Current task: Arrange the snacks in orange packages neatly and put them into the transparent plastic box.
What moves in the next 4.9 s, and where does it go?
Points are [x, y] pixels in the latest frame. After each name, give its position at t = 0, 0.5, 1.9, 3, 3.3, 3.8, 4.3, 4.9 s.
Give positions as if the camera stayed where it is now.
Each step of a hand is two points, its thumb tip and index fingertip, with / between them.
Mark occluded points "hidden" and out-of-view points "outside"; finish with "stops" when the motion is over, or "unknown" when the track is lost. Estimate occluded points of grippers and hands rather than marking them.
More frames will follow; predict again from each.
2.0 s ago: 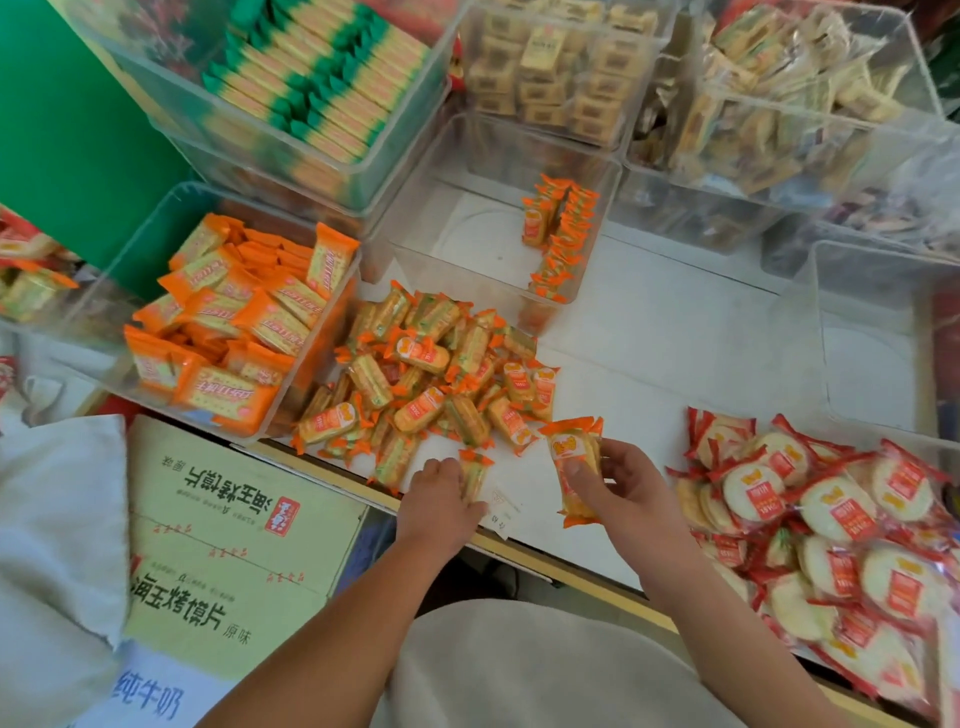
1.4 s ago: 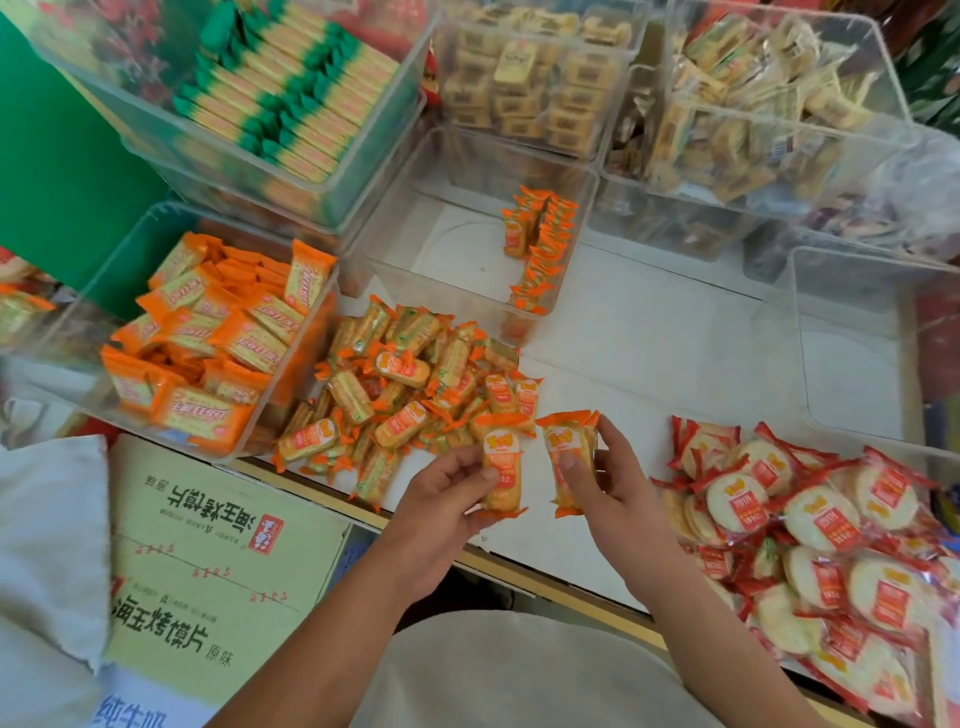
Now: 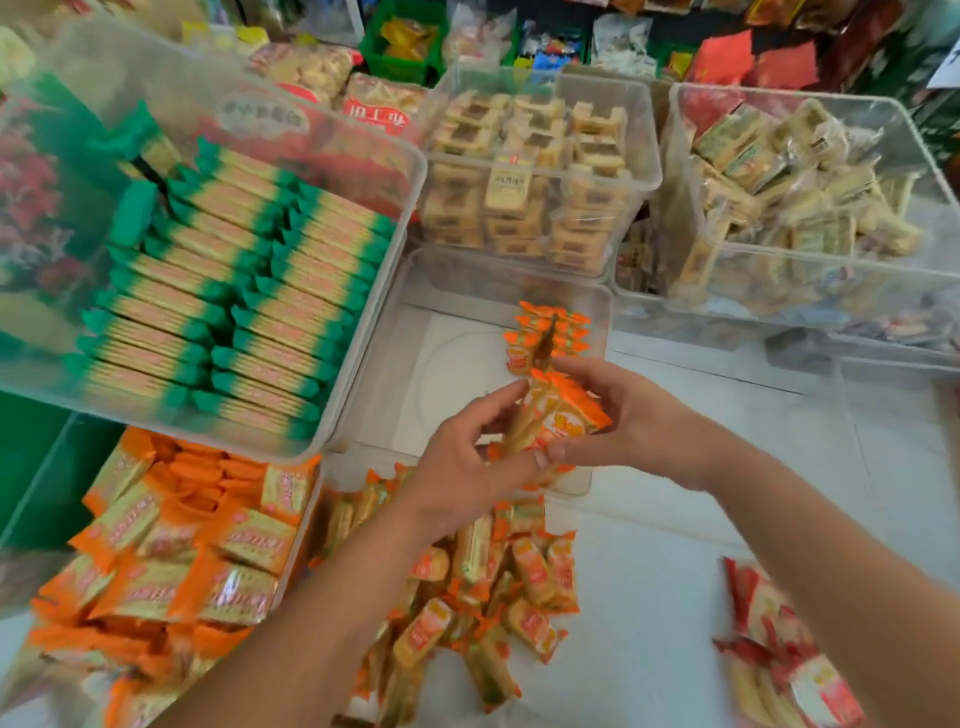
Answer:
orange snack packet bunch: [552, 417] [511, 376] [522, 393] stops
orange snack packet: [546, 423] [509, 384] hidden hidden hidden hidden hidden hidden
orange snack packet bunch: hidden hidden hidden [568, 581] [565, 637] [606, 681] outside [515, 631]
orange snack packet: hidden hidden hidden [489, 569] [527, 626] outside [504, 695] [521, 600]
left hand: [547, 454]/[522, 385] [480, 401]/[474, 363] [513, 412]/[492, 380] [503, 587]/[473, 580] [543, 661]/[521, 648] outside/[519, 680] [501, 720]/[467, 657] [423, 568]/[394, 539]
right hand: [554, 464]/[542, 372] [503, 405]/[510, 349] [568, 411]/[577, 389] [561, 593]/[568, 584] [568, 653]/[564, 601] [595, 653]/[599, 603] [505, 721]/[519, 651] [527, 602]/[529, 557]

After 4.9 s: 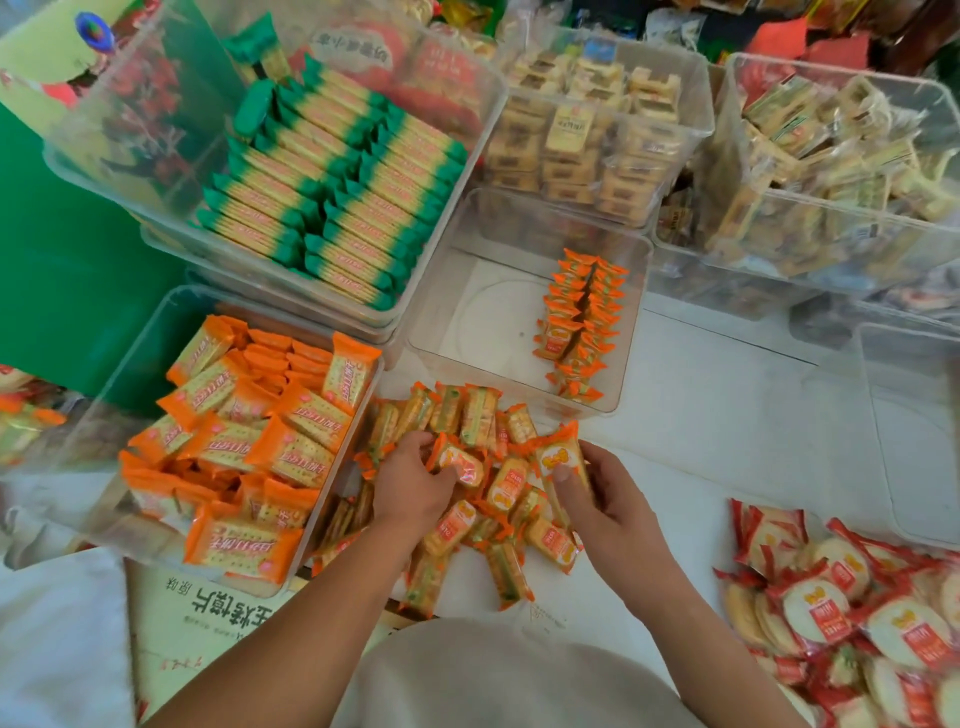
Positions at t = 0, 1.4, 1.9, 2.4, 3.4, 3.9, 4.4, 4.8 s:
orange snack packet bunch: [561, 462] [572, 316] [550, 323] [553, 339] [562, 347] hidden hidden hidden
orange snack packet: [558, 465] [567, 335] [543, 339] hidden hidden hidden hidden hidden
orange snack packet: [459, 462] [574, 344] [538, 351] hidden hidden hidden hidden hidden
orange snack packet: hidden [581, 492] [581, 492] [581, 492] [611, 483] [579, 329] [546, 374] [545, 380]
left hand: [460, 463]/[434, 439] [577, 373]/[564, 297] [513, 350]/[512, 300] [542, 378]/[540, 344] [524, 361]/[522, 344] [517, 345]/[517, 331] [528, 353]/[523, 333] [536, 335]/[535, 326]
right hand: [565, 462]/[566, 435] [564, 362]/[576, 279] [542, 359]/[546, 307] [546, 376]/[555, 325] [608, 488]/[624, 470] [578, 335]/[590, 309] [534, 374]/[531, 375] [545, 368]/[546, 361]

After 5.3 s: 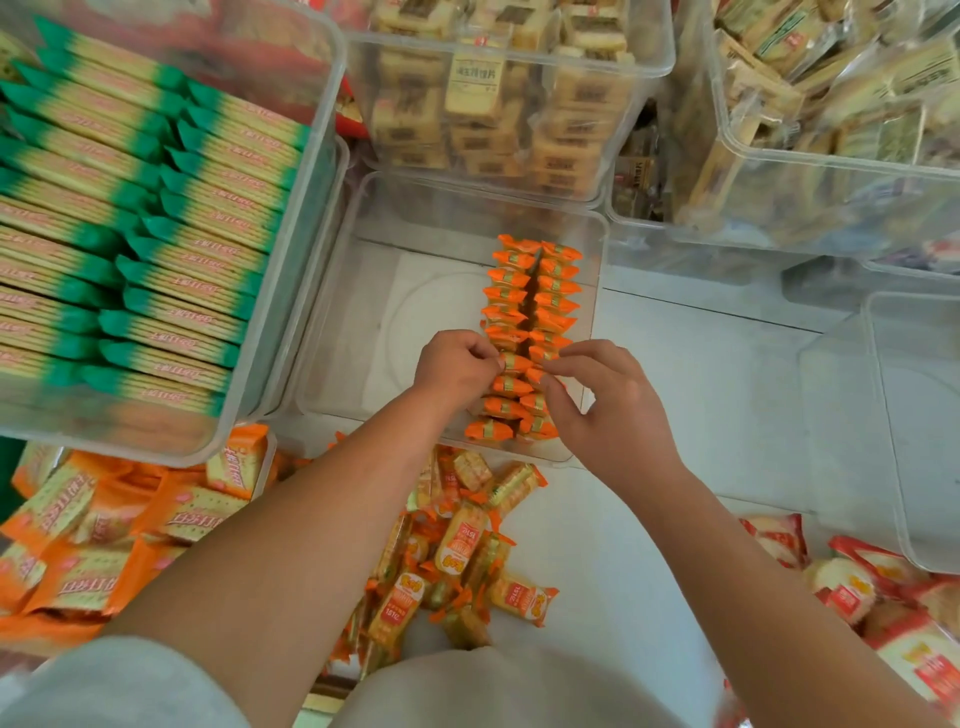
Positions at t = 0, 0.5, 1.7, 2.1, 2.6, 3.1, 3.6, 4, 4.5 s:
orange snack packet bunch: [519, 597] [519, 597] [663, 701] [692, 712] outside [572, 660] [582, 590] [557, 543] [536, 551]
orange snack packet: hidden hidden [537, 715] outside outside [568, 663] [576, 593] [553, 552] [536, 553]
orange snack packet: hidden hidden hidden hidden hidden hidden [463, 555] [496, 605] [530, 551]
left hand: [498, 362]/[499, 366] [445, 442]/[454, 438] outside/[561, 694] outside/[630, 698] outside/[655, 708] [479, 600]/[480, 580] [469, 573]/[459, 533] [503, 615]/[495, 559] [531, 538]/[552, 482]
right hand: [550, 381]/[550, 369] [561, 505]/[566, 507] [681, 684]/[690, 653] [716, 696]/[713, 653] [713, 682]/[681, 658] [575, 645]/[594, 596] [581, 576]/[608, 534] [552, 539]/[567, 487] [578, 476]/[540, 447]

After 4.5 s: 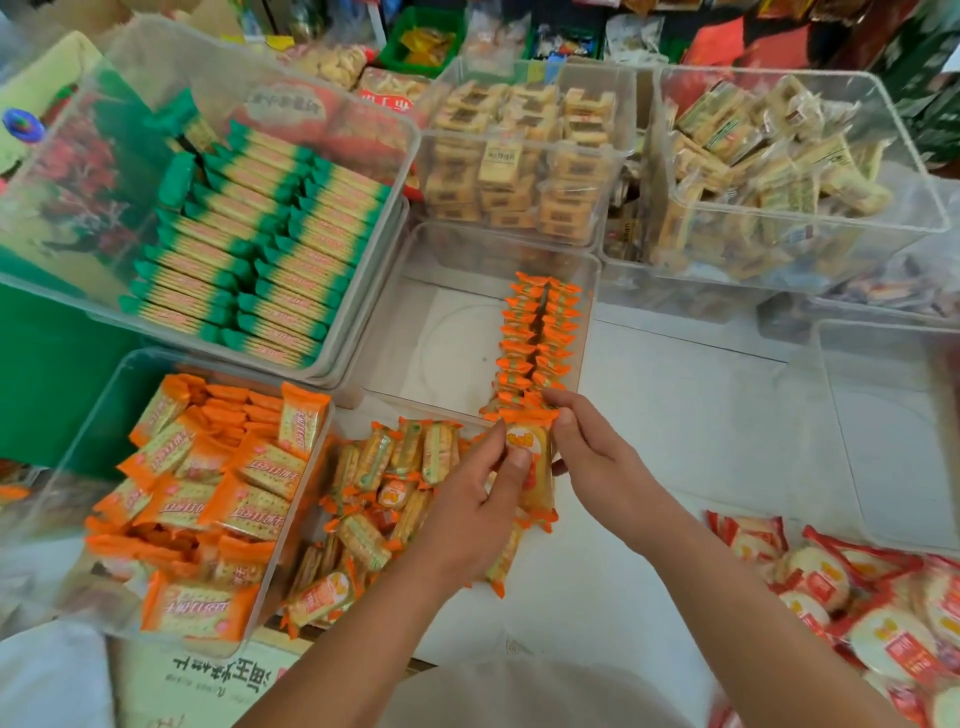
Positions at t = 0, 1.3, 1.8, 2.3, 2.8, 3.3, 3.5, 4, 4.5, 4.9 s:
orange snack packet bunch: [530, 462] [481, 292] [501, 294] [497, 297] stops
orange snack packet: [530, 462] [481, 296] hidden hidden hidden hidden hidden hidden hidden hidden
orange snack packet: [525, 462] [482, 305] [499, 305] [495, 307] [495, 302] hidden hidden hidden hidden hidden
orange snack packet bunch: hidden [537, 482] [537, 482] [537, 482] [537, 482] [539, 483] [544, 482] [608, 525] [586, 537] [529, 583]
orange snack packet: hidden hidden hidden hidden [501, 542] [501, 542] [507, 535] [526, 538] [514, 550] [491, 600]
left hand: [525, 444]/[542, 410] [482, 316]/[484, 295] [497, 316]/[503, 283] [493, 319]/[496, 301] [485, 326]/[476, 312] [459, 526]/[465, 520] [508, 565]/[498, 548] [533, 547]/[518, 528] [505, 559]/[507, 521] [501, 629]/[498, 571]
right hand: [560, 404]/[535, 392] [490, 320]/[484, 279] [541, 287]/[542, 273] [550, 302]/[550, 288] [542, 320]/[543, 310] [520, 496]/[546, 503] [528, 498]/[556, 500] [617, 528]/[602, 506] [591, 573]/[584, 516] [530, 579]/[532, 547]

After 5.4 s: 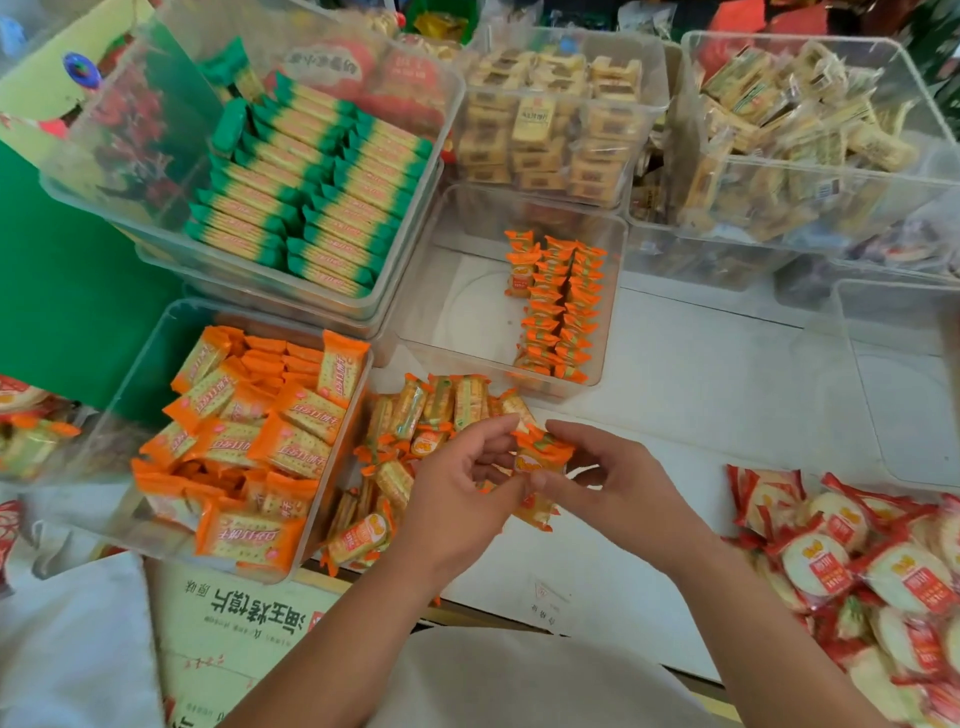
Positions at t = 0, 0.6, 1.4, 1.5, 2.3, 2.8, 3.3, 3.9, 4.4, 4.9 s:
orange snack packet bunch: [537, 468] [563, 409] [546, 388] [551, 382] [544, 259] [500, 300] [515, 294] [514, 304] stops
orange snack packet: [534, 471] [557, 410] [543, 385] [548, 378] [542, 254] hidden hidden hidden hidden hidden
orange snack packet: hidden [448, 388] [528, 370] [535, 367] [537, 255] [499, 301] [515, 295] hidden hidden hidden
orange snack packet bunch: [516, 407] [516, 407] [516, 407] [516, 407] [516, 407] [516, 407] [516, 407] [516, 407] [518, 406] [565, 494]
left hand: [533, 474]/[521, 417] [492, 419]/[466, 389] [535, 371]/[512, 350] [533, 371]/[528, 347] [523, 270]/[526, 242] [483, 306]/[471, 284] [520, 313]/[513, 284] [512, 318]/[488, 285] [450, 442]/[452, 432] [473, 532]/[453, 507]
right hand: [538, 469]/[544, 426] [568, 395]/[583, 363] [561, 371]/[561, 348] [568, 364]/[567, 341] [529, 260]/[550, 246] [499, 315]/[505, 271] [531, 278]/[538, 246] [549, 276]/[552, 264] [510, 448]/[515, 429] [574, 519]/[579, 512]

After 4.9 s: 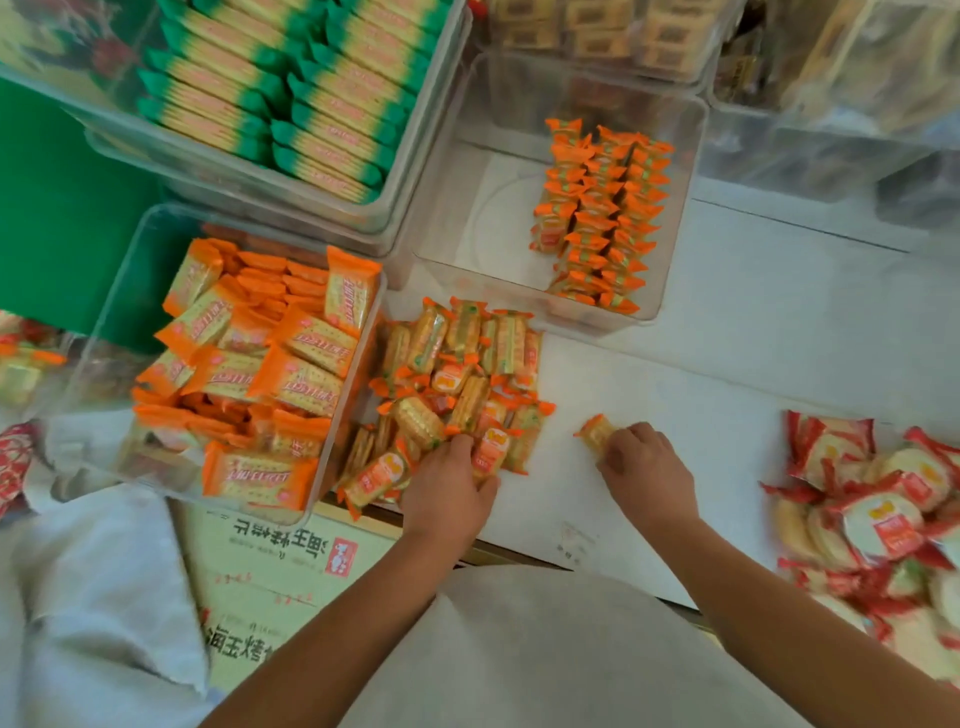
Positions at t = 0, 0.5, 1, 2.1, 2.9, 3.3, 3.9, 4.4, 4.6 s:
orange snack packet bunch: [598, 435] [614, 463] [592, 457] [551, 462] [675, 294] [595, 196] [541, 259] stops
orange snack packet: [489, 452] [552, 469] [531, 508] [542, 470] [672, 296] [591, 196] hidden hidden hidden
orange snack packet: hidden hidden hidden [442, 481] [659, 305] [580, 206] [537, 267] [540, 270] [539, 277]
left hand: [499, 475]/[477, 448] [575, 501]/[558, 475] [529, 552]/[520, 501] [463, 506]/[451, 445] [639, 324]/[640, 259] [540, 217]/[536, 196] [518, 265]/[512, 233] [544, 271]/[546, 251] [548, 266]/[540, 244]
right hand: [607, 463]/[612, 455] [638, 469]/[615, 446] [593, 462]/[592, 437] [545, 450]/[562, 414] [654, 315]/[660, 266] [575, 211]/[599, 149] [534, 277]/[543, 220] [612, 227]/[623, 184] [611, 269]/[608, 264]

